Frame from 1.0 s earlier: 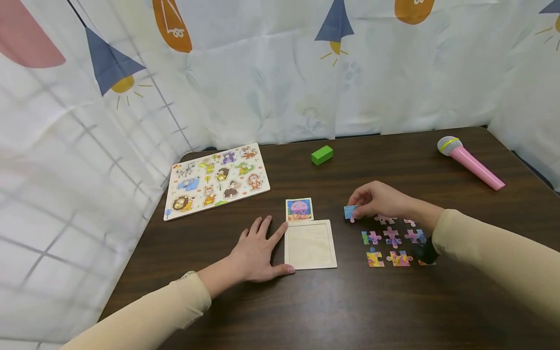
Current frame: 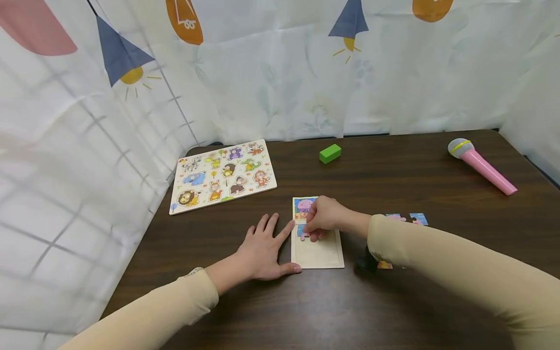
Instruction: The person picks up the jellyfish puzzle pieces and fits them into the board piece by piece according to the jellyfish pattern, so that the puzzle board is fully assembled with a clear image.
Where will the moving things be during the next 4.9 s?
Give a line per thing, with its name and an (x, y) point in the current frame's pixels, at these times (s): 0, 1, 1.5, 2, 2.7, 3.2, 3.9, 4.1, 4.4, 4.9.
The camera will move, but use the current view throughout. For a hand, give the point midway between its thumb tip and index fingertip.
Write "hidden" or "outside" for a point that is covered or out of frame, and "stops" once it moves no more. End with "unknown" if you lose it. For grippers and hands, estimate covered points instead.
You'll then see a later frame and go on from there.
pink jellyfish head puzzle piece: (395, 217) (395, 217) (395, 217) (395, 217) (395, 217) (392, 216) (360, 213) (349, 216) (323, 228) (315, 230)
right hand: (298, 232) (301, 235) (301, 235) (337, 212) (391, 218) (388, 217) (356, 211) (344, 215) (319, 227) (312, 229)

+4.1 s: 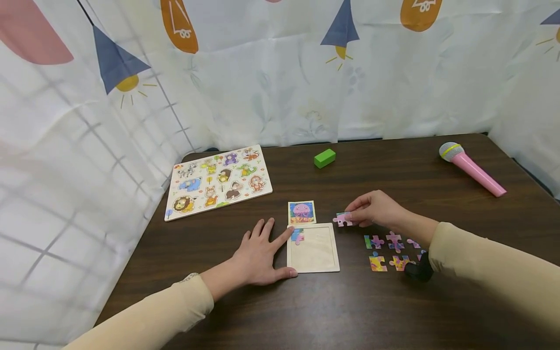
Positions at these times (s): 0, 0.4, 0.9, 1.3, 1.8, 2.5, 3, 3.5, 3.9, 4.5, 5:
pink jellyfish head puzzle piece: (343, 219) (318, 231) (310, 233) stops
light blue corner puzzle piece: (412, 222) (412, 222) (412, 222) (412, 222) (412, 222) (412, 222) (412, 222) (412, 222) (412, 222) (411, 220) (399, 208)
right hand: (338, 218) (314, 230) (308, 232) (305, 234) (305, 234) (305, 234) (305, 234) (337, 216) (395, 212) (402, 222) (392, 211)

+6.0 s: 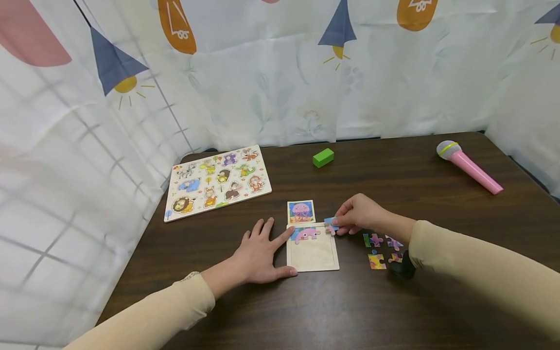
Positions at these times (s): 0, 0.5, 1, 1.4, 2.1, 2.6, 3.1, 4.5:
light blue corner puzzle piece: (332, 225) (322, 233) stops
green and purple edge puzzle piece: (373, 240) (373, 240) (373, 240) (373, 240) (373, 240) (373, 240) (370, 239) (303, 246)
right hand: (326, 225) (317, 232) (317, 234) (317, 234) (320, 229) (361, 224) (364, 242) (299, 242)

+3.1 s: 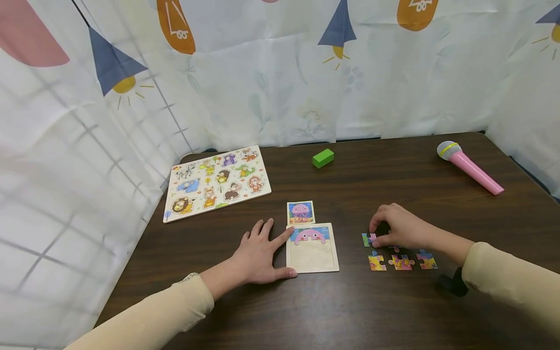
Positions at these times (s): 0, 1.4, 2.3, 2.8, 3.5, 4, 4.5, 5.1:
green and purple edge puzzle piece: (370, 240) (303, 247) (297, 247) stops
pink and purple tentacle puzzle piece: (394, 241) (394, 241) (394, 241) (394, 241) (394, 241) (394, 241) (393, 239) (387, 231)
right hand: (364, 243) (299, 243) (295, 246) (295, 246) (303, 240) (354, 223) (386, 235) (378, 234)

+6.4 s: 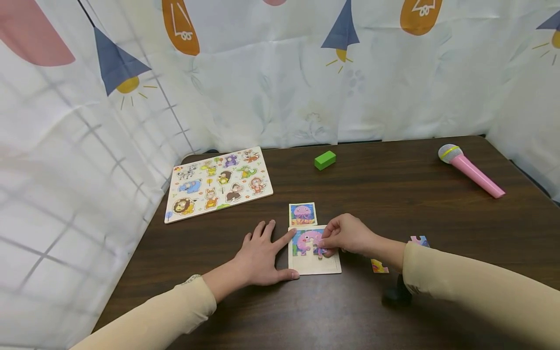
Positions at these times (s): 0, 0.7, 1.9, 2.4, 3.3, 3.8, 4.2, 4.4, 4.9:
pink and blue edge puzzle piece: (419, 240) (419, 240) (419, 240) (419, 240) (419, 240) (419, 240) (419, 241) (418, 240) (410, 232)
right hand: (314, 246) (307, 248) (308, 250) (307, 250) (345, 229) (408, 229) (414, 241) (414, 242) (408, 232)

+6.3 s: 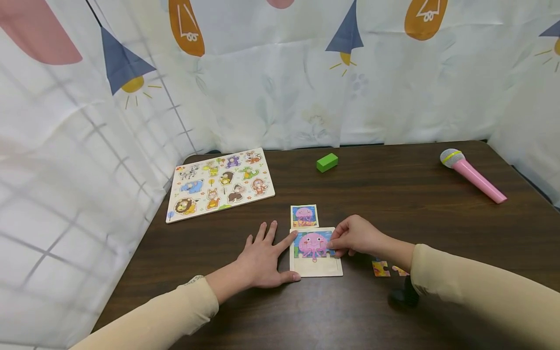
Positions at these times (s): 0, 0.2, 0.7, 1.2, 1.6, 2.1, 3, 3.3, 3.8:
right hand: (321, 249) (321, 250) (323, 249) (321, 249) (324, 250) (323, 248) (306, 261) (307, 261) unknown

